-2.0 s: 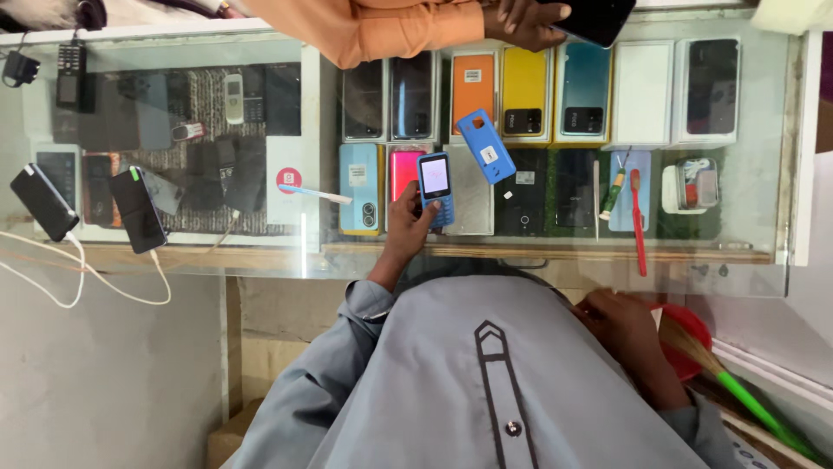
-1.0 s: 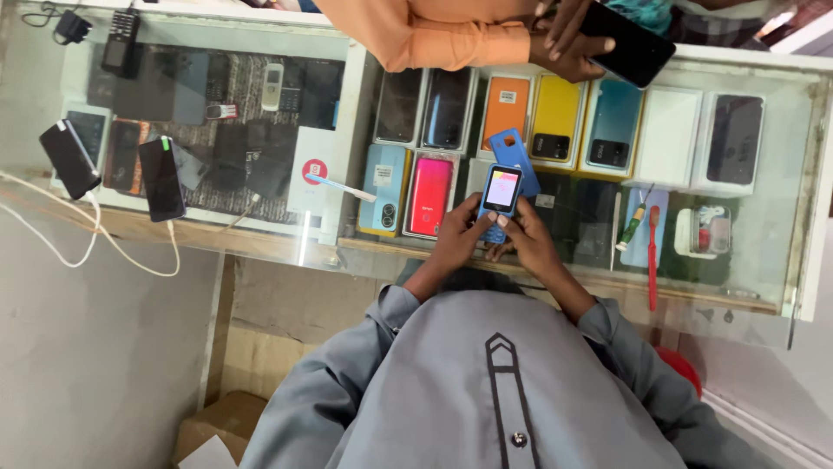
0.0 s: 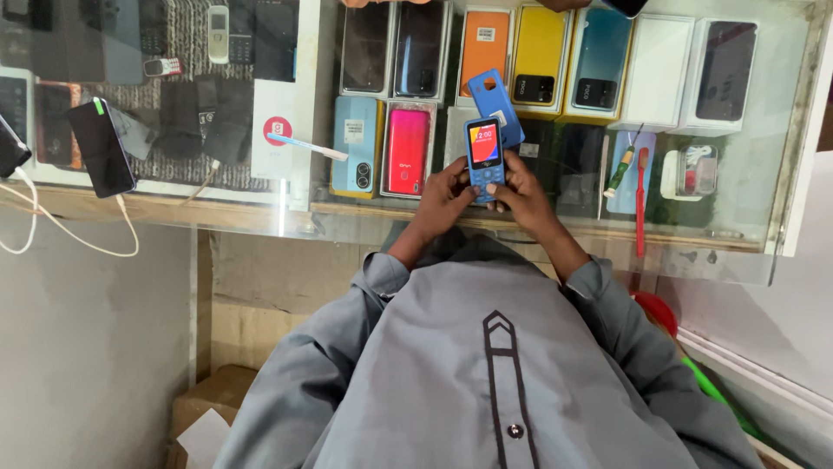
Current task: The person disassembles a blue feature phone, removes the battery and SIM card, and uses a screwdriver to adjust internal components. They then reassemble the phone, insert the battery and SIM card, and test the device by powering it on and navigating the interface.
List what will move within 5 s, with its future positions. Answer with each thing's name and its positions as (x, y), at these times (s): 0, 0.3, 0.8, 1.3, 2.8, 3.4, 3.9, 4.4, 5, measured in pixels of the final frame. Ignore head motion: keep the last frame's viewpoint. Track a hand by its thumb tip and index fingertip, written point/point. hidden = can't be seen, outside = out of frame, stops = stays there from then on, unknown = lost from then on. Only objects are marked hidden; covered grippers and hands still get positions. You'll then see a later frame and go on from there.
left hand: (477, 188)/(482, 163) (478, 186)/(482, 155) (475, 187)/(481, 158) (474, 187)/(480, 157) (476, 197)/(482, 156) (478, 180)/(481, 156) (472, 171)/(482, 164) (478, 177)/(484, 163) (478, 184)/(480, 157)

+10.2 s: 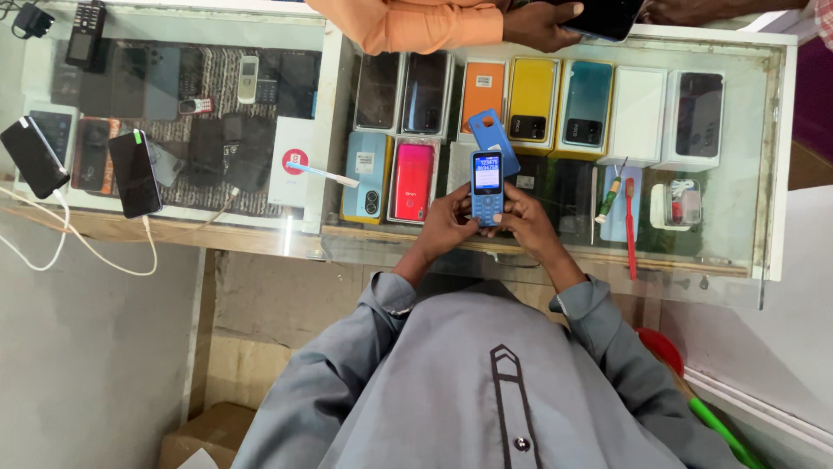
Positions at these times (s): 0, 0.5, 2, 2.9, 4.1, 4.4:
blue feature phone: (487, 189) (488, 189) (512, 172) (523, 165) (516, 177) (517, 176)
left hand: (479, 220)/(481, 180) (481, 220)/(480, 180) (489, 169)/(519, 176) (519, 192)/(516, 145) (515, 195)/(506, 166) (514, 196)/(510, 165)
right hand: (494, 216)/(487, 183) (488, 220)/(484, 188) (526, 196)/(538, 181) (552, 186)/(546, 165) (524, 198)/(530, 173) (529, 196)/(530, 171)

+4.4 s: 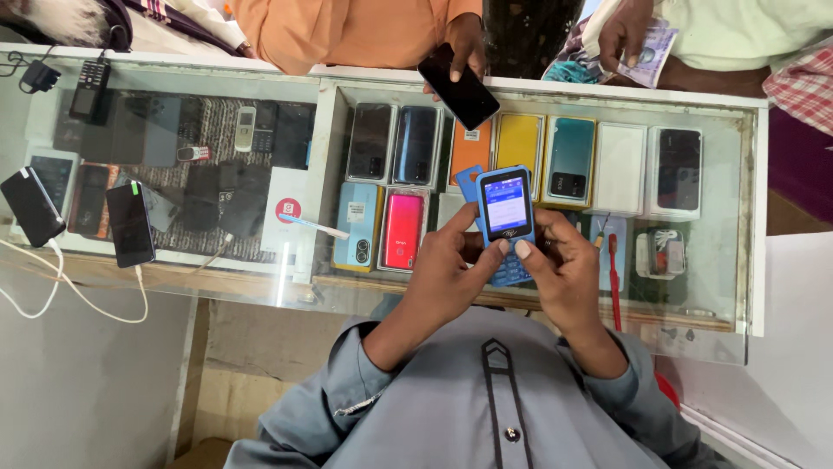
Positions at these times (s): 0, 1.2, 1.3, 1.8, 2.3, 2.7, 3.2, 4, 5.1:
left hand: (505, 245)/(501, 215) (498, 254)/(495, 203) (498, 254)/(494, 202) (498, 252)/(494, 204) (493, 251)/(493, 199) (493, 251)/(494, 197) (491, 261)/(491, 197) (492, 260)/(494, 200) (492, 263)/(491, 205)
right hand: (520, 244)/(520, 218) (511, 249)/(509, 220) (508, 249)/(508, 221) (517, 250)/(511, 216) (520, 252)/(513, 213) (521, 254)/(514, 215) (519, 253)/(513, 215) (523, 255)/(515, 218) (526, 262)/(520, 224)

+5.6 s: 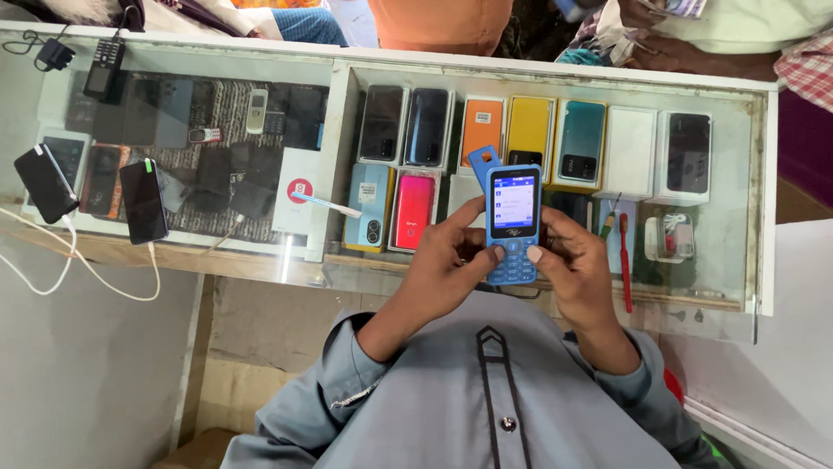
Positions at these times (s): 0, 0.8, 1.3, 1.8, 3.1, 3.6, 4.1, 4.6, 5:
blue feature phone: (513, 224) (489, 238) (476, 239) (475, 238) (484, 241) (496, 249) (493, 246) (483, 249) (480, 257)
left hand: (498, 252)/(499, 193) (472, 260)/(478, 211) (458, 261)/(464, 209) (455, 260)/(462, 209) (462, 264)/(469, 213) (474, 264)/(487, 229) (473, 265)/(484, 225) (465, 270)/(474, 230) (464, 280)/(473, 233)
right hand: (529, 249)/(524, 211) (510, 258)/(505, 229) (491, 264)/(489, 230) (488, 264)/(488, 228) (500, 273)/(498, 235) (505, 281)/(507, 242) (504, 276)/(498, 244) (493, 276)/(487, 248) (483, 280)/(480, 256)

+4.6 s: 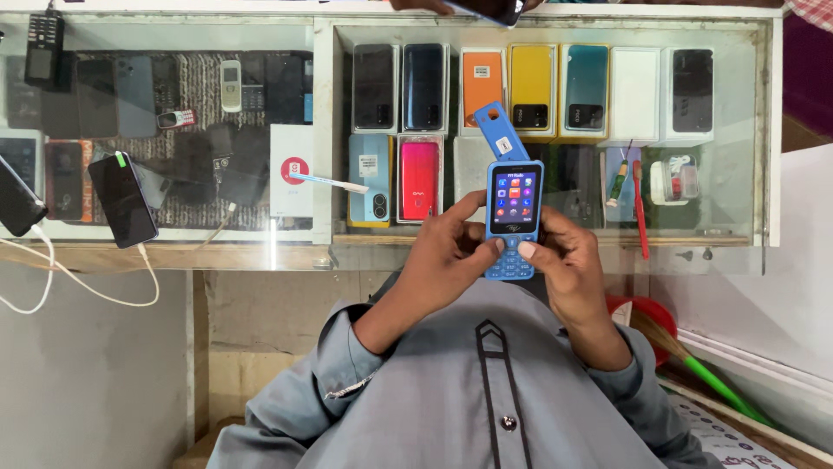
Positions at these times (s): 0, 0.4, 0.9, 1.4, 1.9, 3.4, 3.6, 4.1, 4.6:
blue feature phone: (513, 219) (511, 228) (493, 234) (498, 233) (514, 227) (545, 193) (539, 186) stops
left hand: (499, 243)/(503, 200) (498, 254)/(503, 203) (481, 259)/(480, 209) (488, 258)/(487, 216) (510, 240)/(504, 213) (545, 207)/(535, 183) (541, 195)/(536, 174) stops
right hand: (525, 246)/(514, 217) (516, 252)/(508, 227) (504, 260)/(493, 237) (505, 258)/(495, 232) (512, 254)/(508, 224) (563, 222)/(540, 199) (633, 162)/(745, 112) (675, 135)/(806, 101) (665, 124)/(768, 74)

